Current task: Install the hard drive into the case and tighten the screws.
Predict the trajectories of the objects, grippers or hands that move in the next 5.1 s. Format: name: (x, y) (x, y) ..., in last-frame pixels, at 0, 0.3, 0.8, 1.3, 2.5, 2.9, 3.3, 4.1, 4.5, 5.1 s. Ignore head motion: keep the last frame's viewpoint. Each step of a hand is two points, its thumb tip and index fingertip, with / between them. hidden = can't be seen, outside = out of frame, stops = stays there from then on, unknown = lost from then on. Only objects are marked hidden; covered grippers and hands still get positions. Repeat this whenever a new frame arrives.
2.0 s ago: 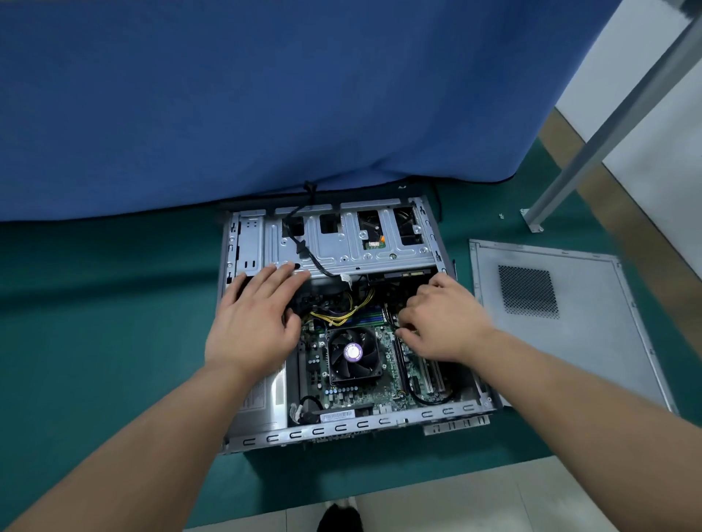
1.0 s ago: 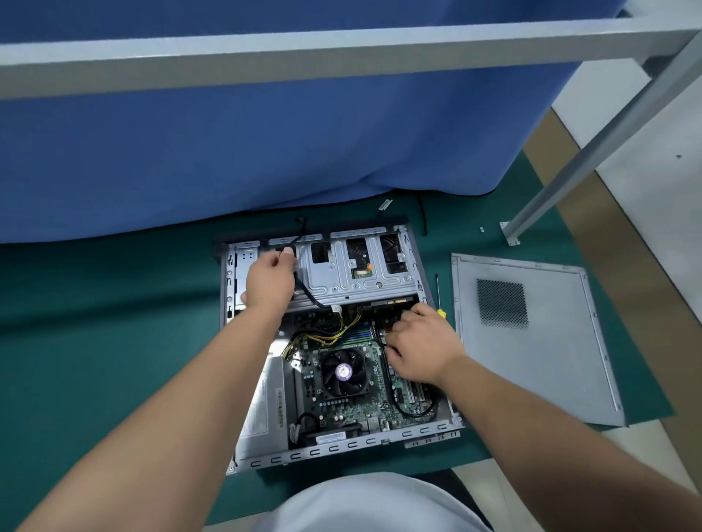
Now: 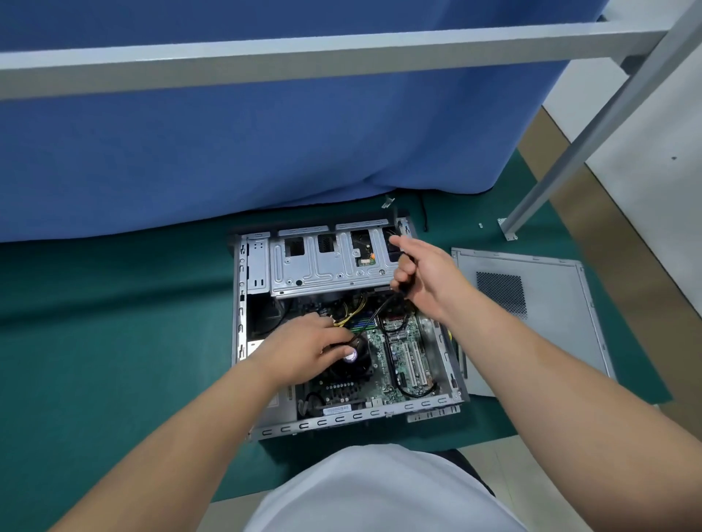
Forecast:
black SATA power cable: (395, 296) (404, 324) (412, 364) (412, 373) (399, 382) (395, 363) (395, 352) (397, 340) (397, 338) (393, 333)
left hand: (349, 347)/(350, 337) (337, 366)/(331, 363) (327, 390)/(316, 384) (317, 377)/(307, 378) (318, 375)/(308, 374) (386, 315)/(394, 314) (397, 303)/(403, 304) (401, 300)/(403, 295) (401, 298)/(404, 294) (396, 294)/(383, 259)
right hand: (398, 242)/(388, 245) (416, 275)/(405, 276) (413, 298)/(403, 309) (401, 292)/(394, 313) (402, 318)/(396, 319) (396, 317)/(402, 319) (406, 309)/(403, 303) (414, 299)/(413, 296) (415, 296)/(414, 295) (415, 298)/(420, 276)

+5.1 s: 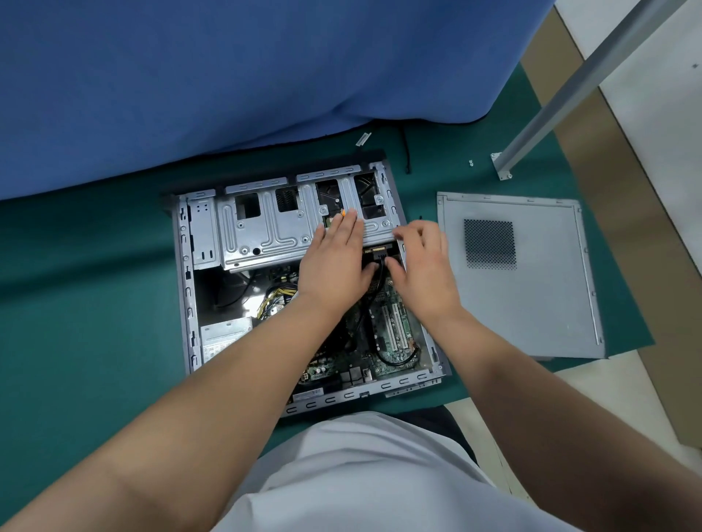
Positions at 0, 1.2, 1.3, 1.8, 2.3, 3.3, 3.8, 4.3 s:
black SATA power cable: (370, 302) (365, 306) (362, 311) (347, 354) (346, 354) (361, 334) (365, 311) (365, 311)
left hand: (372, 258)/(356, 216) (367, 257)/(359, 222) (355, 260)/(356, 231) (285, 307)/(279, 287) (306, 299)/(304, 291) (284, 294)/(305, 289) (300, 283)/(321, 273) (325, 183)/(320, 153)
right hand: (393, 261)/(398, 236) (392, 260)/(401, 225) (394, 271)/(400, 230) (368, 341)/(366, 344) (389, 344)/(377, 339) (381, 351)/(374, 341) (372, 314)/(368, 310) (424, 210)/(423, 203)

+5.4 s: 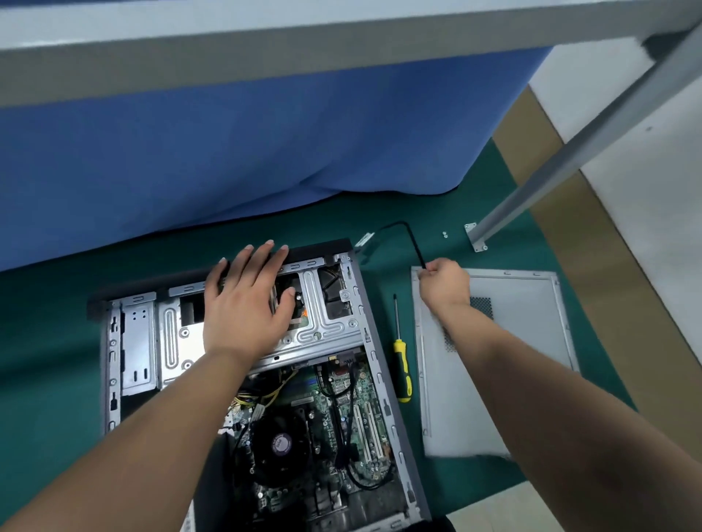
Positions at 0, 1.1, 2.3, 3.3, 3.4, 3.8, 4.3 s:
black SATA data cable with white label: (406, 225) (272, 362) (236, 335) (306, 354) (301, 353) (297, 347) (293, 347)
left hand: (285, 287)/(279, 250) (253, 413)/(272, 399) (240, 344)/(236, 331) (323, 442)/(326, 407) (325, 440)/(323, 414) (312, 427)/(313, 412) (303, 425)/(305, 414)
right hand: (431, 270)/(432, 275) (324, 350)/(329, 306) (277, 447)/(281, 448) (327, 423)/(327, 432) (328, 425)/(323, 431) (348, 353)/(339, 342) (312, 318)/(322, 271)

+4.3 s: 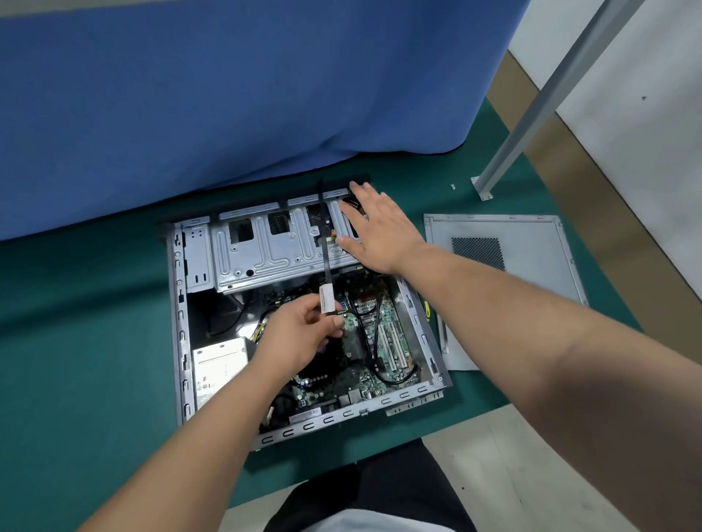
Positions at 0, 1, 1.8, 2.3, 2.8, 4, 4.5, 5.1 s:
black SATA data cable with white label: (326, 252) (348, 225) (343, 225) (344, 228) (344, 227) (348, 225) (347, 226) (351, 235)
left hand: (337, 319)/(339, 308) (364, 303)/(350, 308) (359, 295)/(352, 299) (359, 293)/(353, 297) (360, 293)/(352, 299) (363, 295)/(351, 301) (360, 296)/(353, 301) (325, 307)/(329, 286)

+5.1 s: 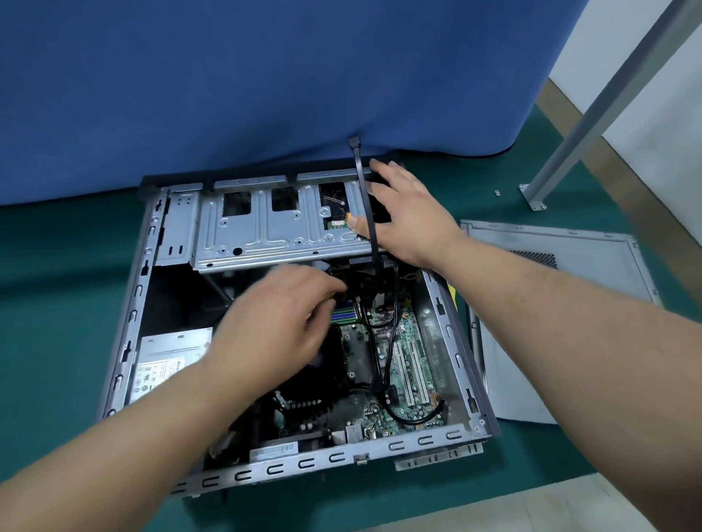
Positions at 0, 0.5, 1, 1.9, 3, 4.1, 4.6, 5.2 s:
black SATA data cable with white label: (370, 219) (370, 219) (370, 219) (385, 262) (394, 321) stops
left hand: (324, 300)/(333, 276) (275, 292)/(290, 249) (277, 293)/(291, 246) (353, 210)/(362, 212) (378, 276)/(383, 274) (377, 272)/(385, 274) (377, 266)/(392, 283) (372, 264)/(390, 284)
right hand: (350, 216)/(363, 181) (352, 215)/(364, 183) (363, 212)/(364, 182) (377, 221)/(371, 238) (410, 228)/(423, 211) stops

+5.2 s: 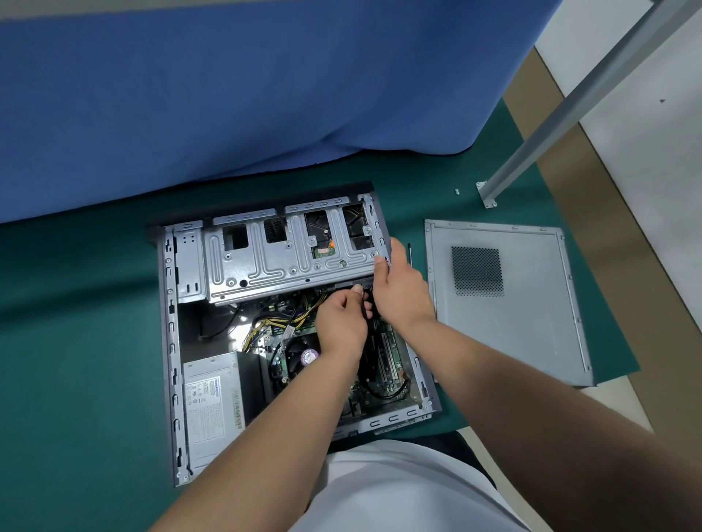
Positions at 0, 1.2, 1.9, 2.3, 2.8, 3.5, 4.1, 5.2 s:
yellow-handled screwdriver: (410, 255) (410, 255) (410, 255) (410, 255) (410, 255) (410, 255) (403, 266) (400, 221)
left hand: (353, 284)/(368, 301) (366, 354)/(372, 364) (362, 361)/(365, 368) (362, 357)/(366, 355) (357, 352)/(359, 354) (335, 291)/(344, 281) (307, 242)/(302, 212) (251, 289)/(310, 250)
right hand: (381, 257)/(391, 240) (383, 258)/(391, 239) (383, 257)/(392, 239) (383, 257)/(391, 239) (378, 259)/(391, 236) (393, 274)/(401, 254) (421, 288)/(412, 278) (392, 307)/(386, 257)

